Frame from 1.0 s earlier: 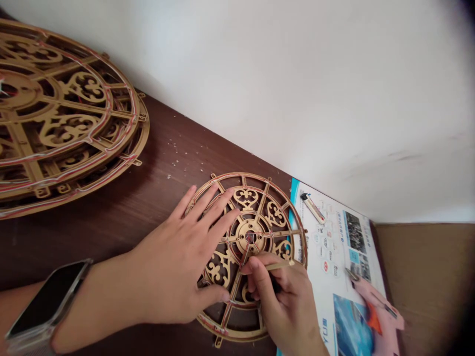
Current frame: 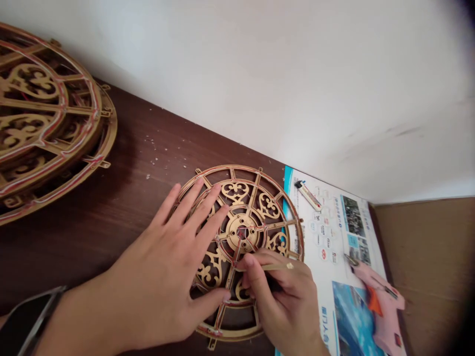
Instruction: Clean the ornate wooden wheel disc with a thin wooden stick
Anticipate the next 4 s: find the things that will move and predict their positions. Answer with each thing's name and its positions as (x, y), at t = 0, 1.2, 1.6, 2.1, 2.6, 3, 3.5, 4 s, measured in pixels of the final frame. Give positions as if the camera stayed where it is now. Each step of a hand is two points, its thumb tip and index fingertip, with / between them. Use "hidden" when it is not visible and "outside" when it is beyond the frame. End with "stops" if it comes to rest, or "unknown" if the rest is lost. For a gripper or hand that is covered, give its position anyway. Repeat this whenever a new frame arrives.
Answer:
thin wooden stick: (267, 267) (263, 266) (290, 279) (283, 282) (277, 285) (272, 287) (262, 291) (261, 300)
left hand: (221, 278)/(231, 210) (234, 265)/(245, 219) (235, 275)/(242, 227) (228, 264)/(241, 226) (227, 262)/(242, 225) (232, 264)/(242, 227) stops
right hand: (247, 253)/(246, 286) (245, 254)/(244, 287) (265, 263)/(258, 267) unknown

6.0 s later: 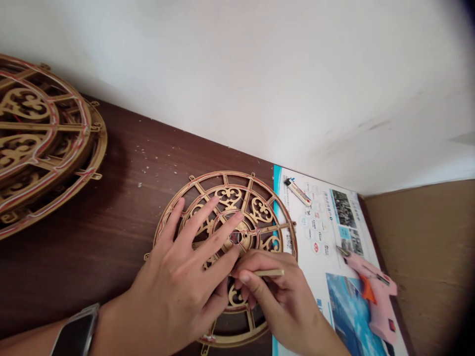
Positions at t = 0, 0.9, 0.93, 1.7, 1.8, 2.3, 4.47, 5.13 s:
thin wooden stick: (258, 273) (259, 275) (260, 275) (264, 275) (264, 275) (280, 262) hidden hidden
left hand: (228, 268)/(242, 252) (235, 280)/(239, 259) (235, 280)/(239, 260) (229, 286)/(233, 275) (229, 289)/(234, 281) (214, 264)/(229, 258) (216, 260)/(231, 267) (207, 256)/(220, 264)
right hand: (238, 273)/(242, 296) (239, 275)/(243, 294) (239, 274)/(243, 294) (244, 274)/(239, 292) (246, 274)/(240, 291) (270, 257)/(258, 260) unknown

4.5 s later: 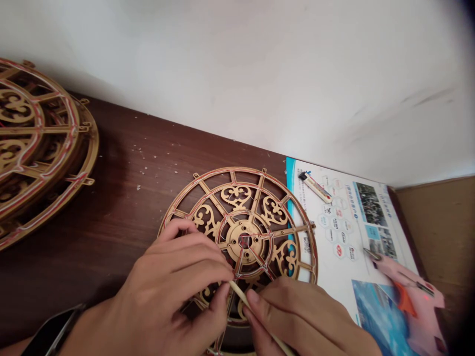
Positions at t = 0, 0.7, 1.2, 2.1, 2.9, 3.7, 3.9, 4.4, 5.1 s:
thin wooden stick: hidden hidden (298, 312) (270, 309) (263, 295) (261, 320) (259, 320) (267, 299) (269, 291)
left hand: (224, 273)/(241, 283) (213, 269)/(228, 279) (173, 194)/(175, 151) (228, 282)/(243, 247) (233, 281)/(242, 243) (222, 281)/(242, 250) (222, 282)/(243, 243) (234, 285)/(242, 247) (231, 289)/(244, 247)

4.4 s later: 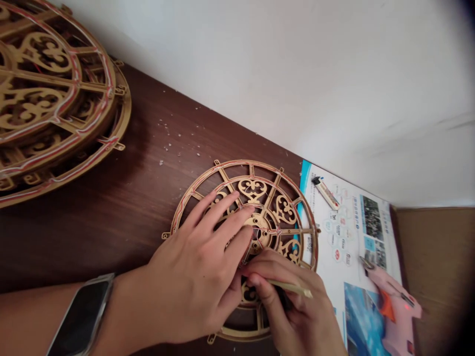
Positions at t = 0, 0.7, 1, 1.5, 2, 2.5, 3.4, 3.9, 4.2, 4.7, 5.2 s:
thin wooden stick: (276, 283) (279, 277) (275, 294) (274, 276) (290, 275) (283, 281) (277, 272) (289, 267) (288, 267) (283, 274) (279, 268)
left hand: (244, 268)/(254, 235) (240, 271)/(257, 235) (240, 265)/(257, 234) (243, 259)/(266, 233) (239, 259)/(258, 243) (239, 258)/(253, 249) (233, 263)/(266, 235) (241, 259)/(264, 239) (243, 257)/(264, 239) (238, 258)/(263, 238) (242, 253)/(267, 233)
right hand: (253, 272)/(245, 283) (257, 268)/(248, 277) (251, 278)/(238, 278) (252, 266)/(247, 283) (269, 265)/(259, 280) (260, 272)/(253, 277) (258, 263)/(252, 275) (269, 259)/(262, 268) (266, 261)/(258, 263) (264, 263)/(259, 270) (257, 260)/(252, 280)

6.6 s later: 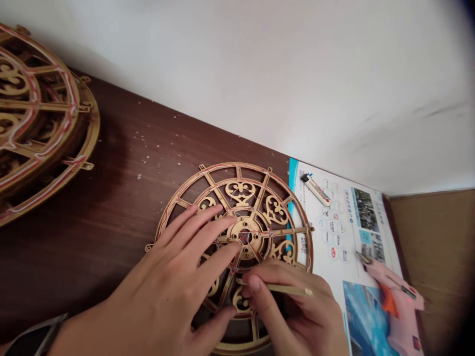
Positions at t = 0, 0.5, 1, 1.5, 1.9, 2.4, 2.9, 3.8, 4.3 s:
thin wooden stick: (276, 288) (268, 292) (267, 293) (269, 293) (264, 326) (269, 283) (267, 296) (266, 274) (263, 290)
left hand: (225, 283)/(242, 247) (222, 285)/(239, 248) (224, 284)/(242, 244) (225, 284)/(245, 243) (223, 285)/(241, 251) (228, 294)/(239, 258) (226, 289)/(241, 252) (230, 296)/(242, 253) (231, 293)/(244, 251)
right hand: (249, 277)/(244, 287) (244, 279)/(236, 288) (240, 280)/(233, 286) (248, 286)/(238, 285) (251, 292)/(228, 286) (248, 273)/(238, 292) (249, 283)/(233, 290) (250, 270)/(241, 283) (244, 276)/(232, 289)

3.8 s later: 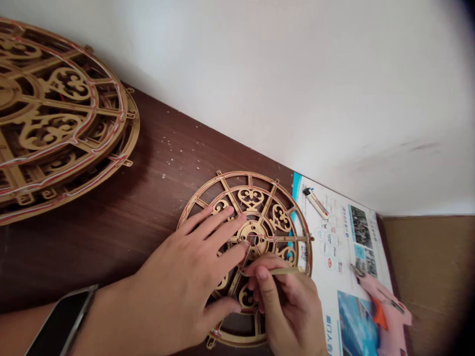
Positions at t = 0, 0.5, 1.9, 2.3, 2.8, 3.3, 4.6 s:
thin wooden stick: (272, 272) (270, 285) (279, 277) (272, 285) (277, 276) (274, 296) (277, 273)
left hand: (237, 291)/(250, 253) (238, 288)/(252, 251) (244, 295)/(250, 250) (244, 295)/(249, 249) (247, 291)/(248, 253) stops
right hand: (258, 267)/(249, 278) (252, 273)/(242, 282) (258, 264)/(248, 280) (251, 271)/(240, 279) (255, 268)/(244, 280) (259, 278)/(241, 282) (261, 265)/(251, 280)

